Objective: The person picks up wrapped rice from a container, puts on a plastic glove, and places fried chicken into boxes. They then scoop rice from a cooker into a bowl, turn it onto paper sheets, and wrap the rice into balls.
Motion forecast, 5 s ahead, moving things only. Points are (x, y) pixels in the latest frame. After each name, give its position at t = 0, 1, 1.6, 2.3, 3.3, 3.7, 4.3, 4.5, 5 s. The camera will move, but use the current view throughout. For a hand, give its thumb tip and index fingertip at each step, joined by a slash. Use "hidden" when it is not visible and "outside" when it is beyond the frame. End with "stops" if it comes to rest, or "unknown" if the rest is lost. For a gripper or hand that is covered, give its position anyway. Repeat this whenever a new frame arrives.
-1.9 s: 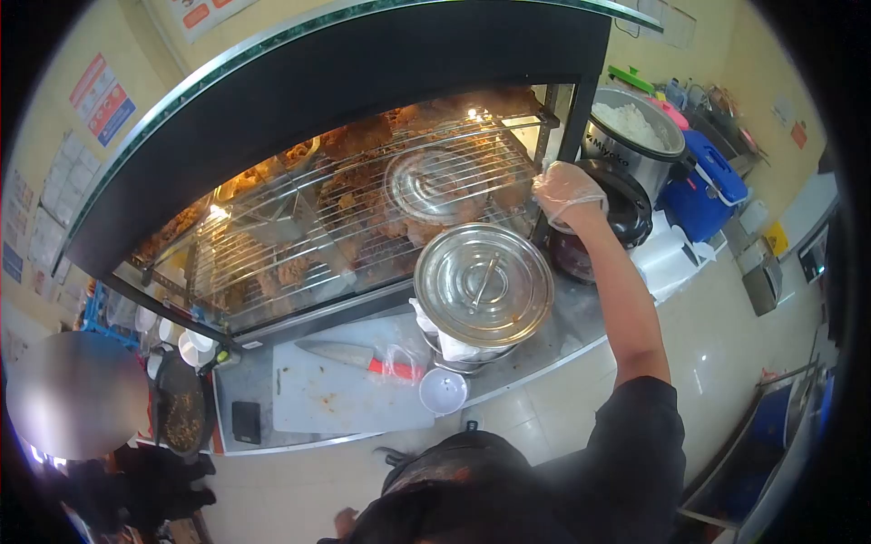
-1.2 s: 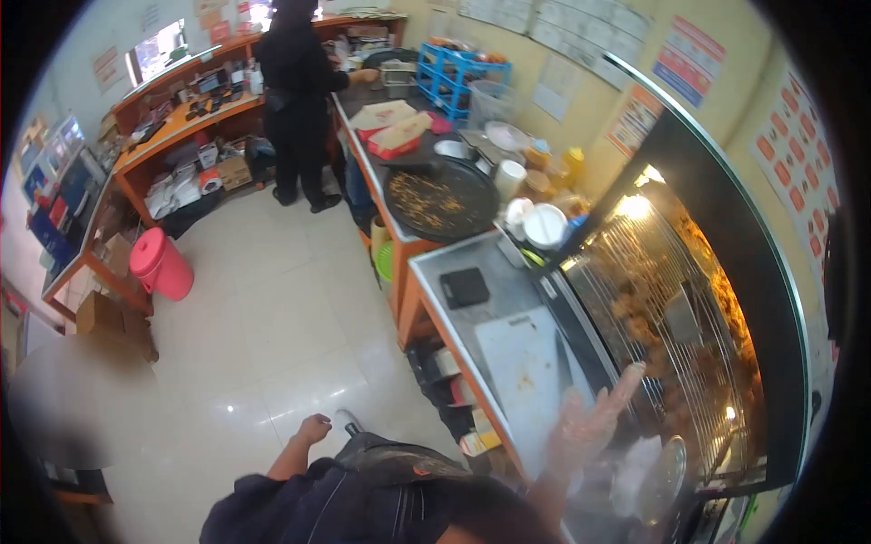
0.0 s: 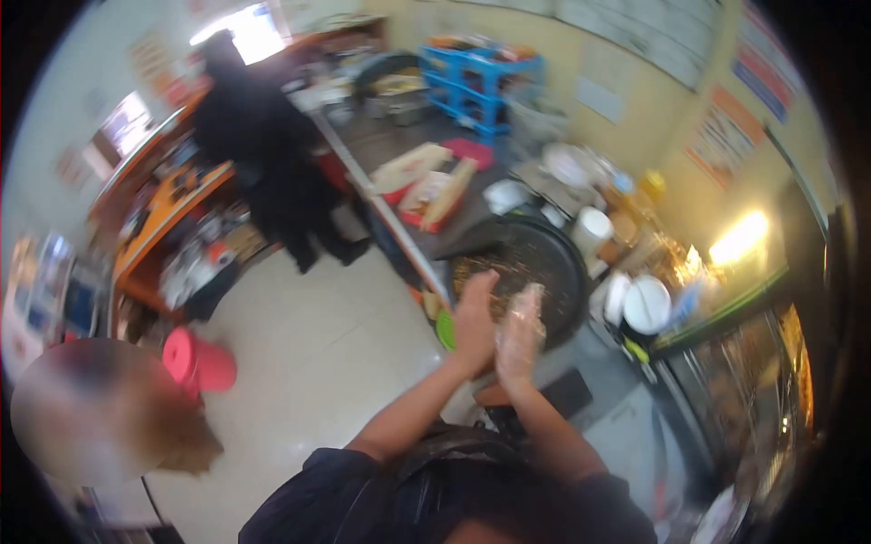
left hand: (502, 308)/(493, 279) (533, 281)/(550, 252) (529, 526)/(544, 524) outside unknown
right hand: (515, 308)/(533, 288) (436, 535)/outside outside outside unknown

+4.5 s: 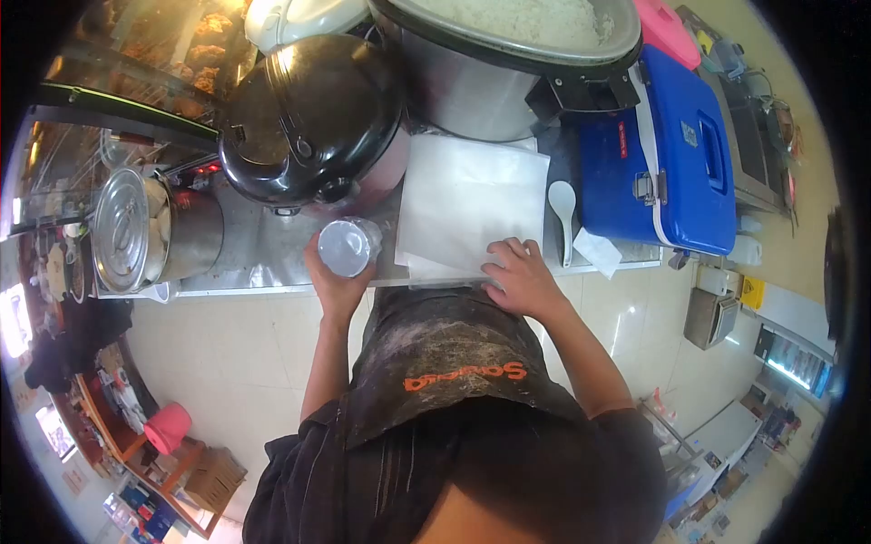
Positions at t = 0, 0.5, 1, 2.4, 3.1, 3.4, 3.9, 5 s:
small plastic-lined bowl: (347, 248) (345, 254) (344, 251) (374, 249) (331, 247) stops
thin bunch of white paper sheets: (471, 207) (473, 212) (470, 210) (474, 213) (487, 230) (488, 220) (493, 214) (468, 206)
left hand: (368, 262)/(320, 234) (369, 275)/(316, 234) (369, 273)/(314, 231) (380, 273)/(351, 220) (493, 241)/(499, 192) (461, 220)/(476, 209) (419, 256)/(438, 246) (459, 280)/(472, 246)
right hand: (496, 277)/(492, 271) (450, 256)/(443, 232) (509, 183)/(502, 161) (518, 254)/(525, 250) (521, 248)/(527, 243) (524, 245)/(534, 246) (563, 210)/(565, 210) (511, 213)/(524, 220)

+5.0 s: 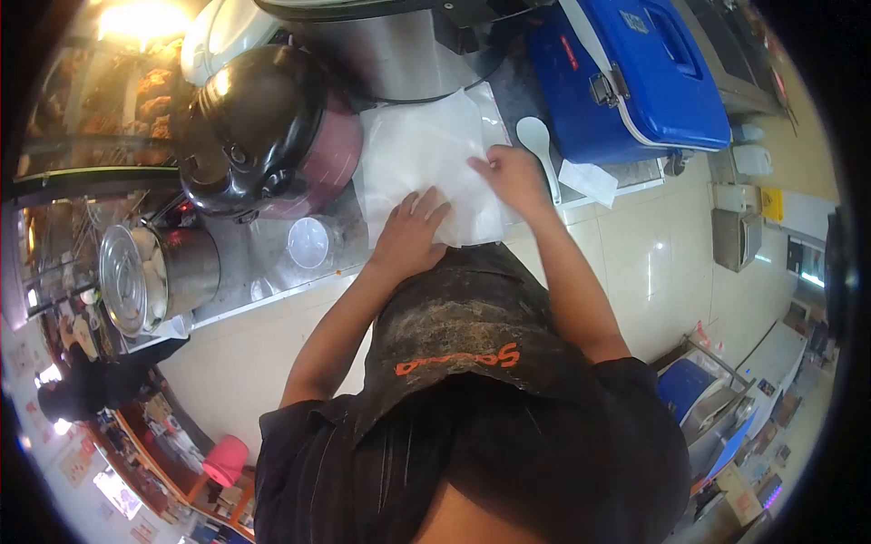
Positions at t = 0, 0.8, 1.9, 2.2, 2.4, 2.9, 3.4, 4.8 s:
stack of white wrapping paper: hidden hidden hidden hidden hidden (441, 233) (447, 219) (635, 109)
clear plastic paper packet: (476, 116) (448, 207) (447, 197) (449, 200) (447, 199) (442, 214) (449, 208) (493, 220)
left hand: (441, 243)/(444, 205) (444, 216)/(439, 201) (436, 200)/(430, 186) (435, 201)/(430, 187) (435, 205)/(434, 186) (428, 246)/(411, 178) (401, 222)/(402, 207) (396, 219)/(409, 196)
right hand: (475, 160)/(493, 165) (475, 234)/(473, 230) (473, 225)/(473, 221) (475, 229)/(475, 223) (477, 231)/(473, 224) (485, 214)/(477, 203) (509, 198)/(497, 196) (647, 142)/(656, 104)

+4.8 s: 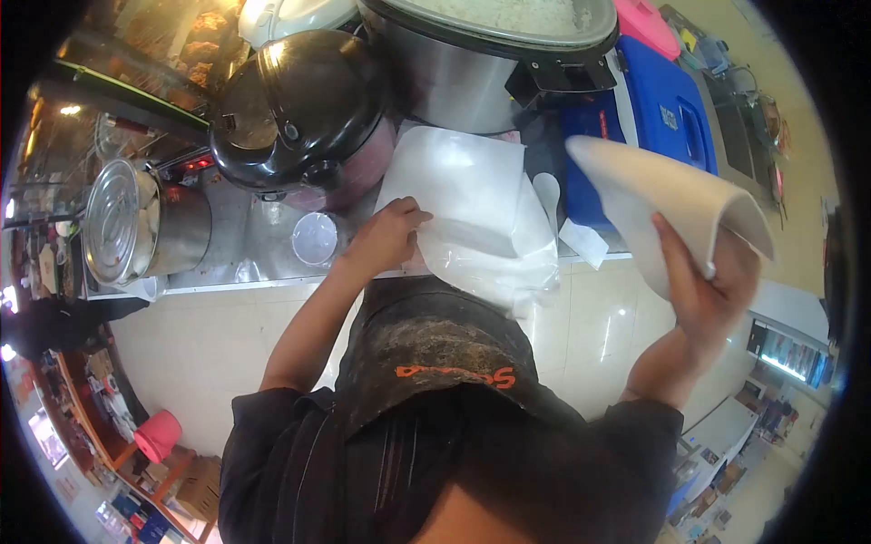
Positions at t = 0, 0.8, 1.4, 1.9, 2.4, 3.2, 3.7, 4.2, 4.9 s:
stack of white wrapping paper: (667, 204) (480, 214) (480, 214) (470, 201) (471, 215) (462, 202) (464, 202) (468, 197) (474, 175)
clear plastic paper packet: (490, 258) (465, 281) stops
left hand: (412, 238)/(429, 219) (437, 246)/(436, 241) (425, 229)/(408, 221) (421, 215)/(414, 205) (420, 231)/(411, 212) (424, 214)/(392, 182) (402, 206)/(411, 206) (424, 227)/(424, 217) (401, 225)/(383, 205)
right hand: (667, 230)/(684, 205) (492, 278)/(470, 242) (541, 252)/(552, 244) (511, 221)/(512, 207) (505, 217)/(500, 207) (506, 218)/(517, 208) (436, 224)/(448, 208) (428, 218)/(440, 212) (530, 189)/(522, 200)

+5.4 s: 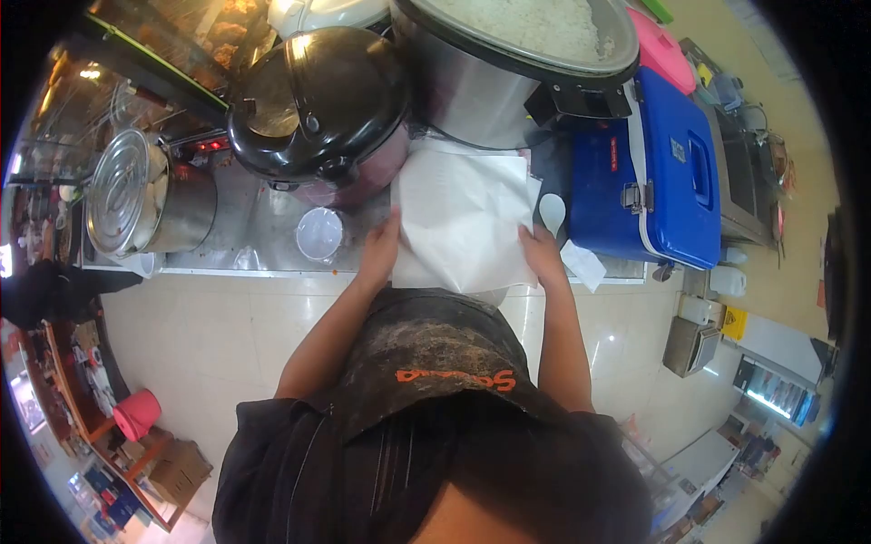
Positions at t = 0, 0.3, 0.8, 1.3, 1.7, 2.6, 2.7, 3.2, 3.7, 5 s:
small plastic-lined bowl: (320, 233) (320, 233) (320, 233) (341, 244) (399, 228) (269, 126) (270, 110) (262, 133) (328, 23) outside
white rice paddle: (553, 214) (553, 214) (546, 220) (493, 216) (403, 145) outside (504, 33) (486, 37) (510, 38) (538, 28)
stack of white wrapping paper: (463, 220) (461, 219) (466, 199) stops
left hand: (405, 216)/(396, 214) (416, 226)/(401, 231) (359, 246)/(315, 228) (359, 262)/(339, 246) (309, 204)/(390, 158) (186, 161)/(258, 86) (186, 144)/(265, 72) (195, 162)/(285, 90) (246, 2)/outside outside
right hand: (523, 226)/(527, 226) (518, 230)/(530, 238) (547, 243)/(559, 233) (486, 244)/(504, 229) (409, 204)/(429, 146) outside (532, 11)/(505, 7) (512, 35)/(485, 32) (528, 34)/(547, 32) (567, 22)/(540, 18)

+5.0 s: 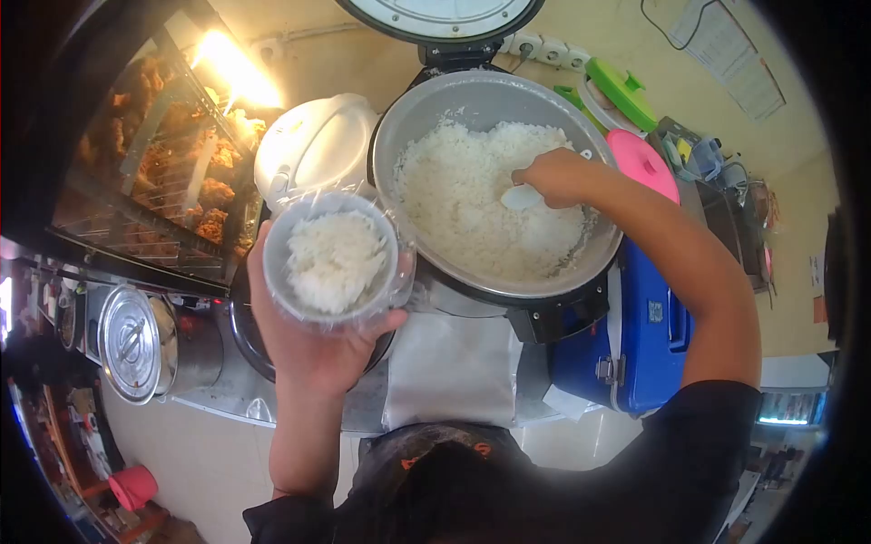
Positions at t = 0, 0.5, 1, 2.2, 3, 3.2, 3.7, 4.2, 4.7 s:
small plastic-lined bowl: (332, 260) (312, 266) (334, 259) (501, 175) (512, 194) (512, 190) (519, 222) (508, 261) (390, 382)
white rice paddle: (524, 196) (494, 220) (511, 256) (518, 171) (575, 152) (540, 196) (533, 243) (528, 276) (555, 227)
left hand: (257, 243)/(330, 201) (243, 252)/(319, 207) (262, 241)/(332, 204) (488, 116)/(508, 133) (481, 149)/(509, 146) (477, 147)/(508, 140) (483, 169)/(531, 162) (464, 220)/(509, 196) (333, 369)/(382, 340)
right hand: (554, 192)/(526, 185) (523, 220)/(497, 219) (533, 249)/(517, 260) (564, 247)/(525, 173) (590, 246)/(569, 171) (579, 267)/(562, 193) (557, 296)/(542, 266) (578, 312)/(549, 280) (563, 195)/(564, 187)

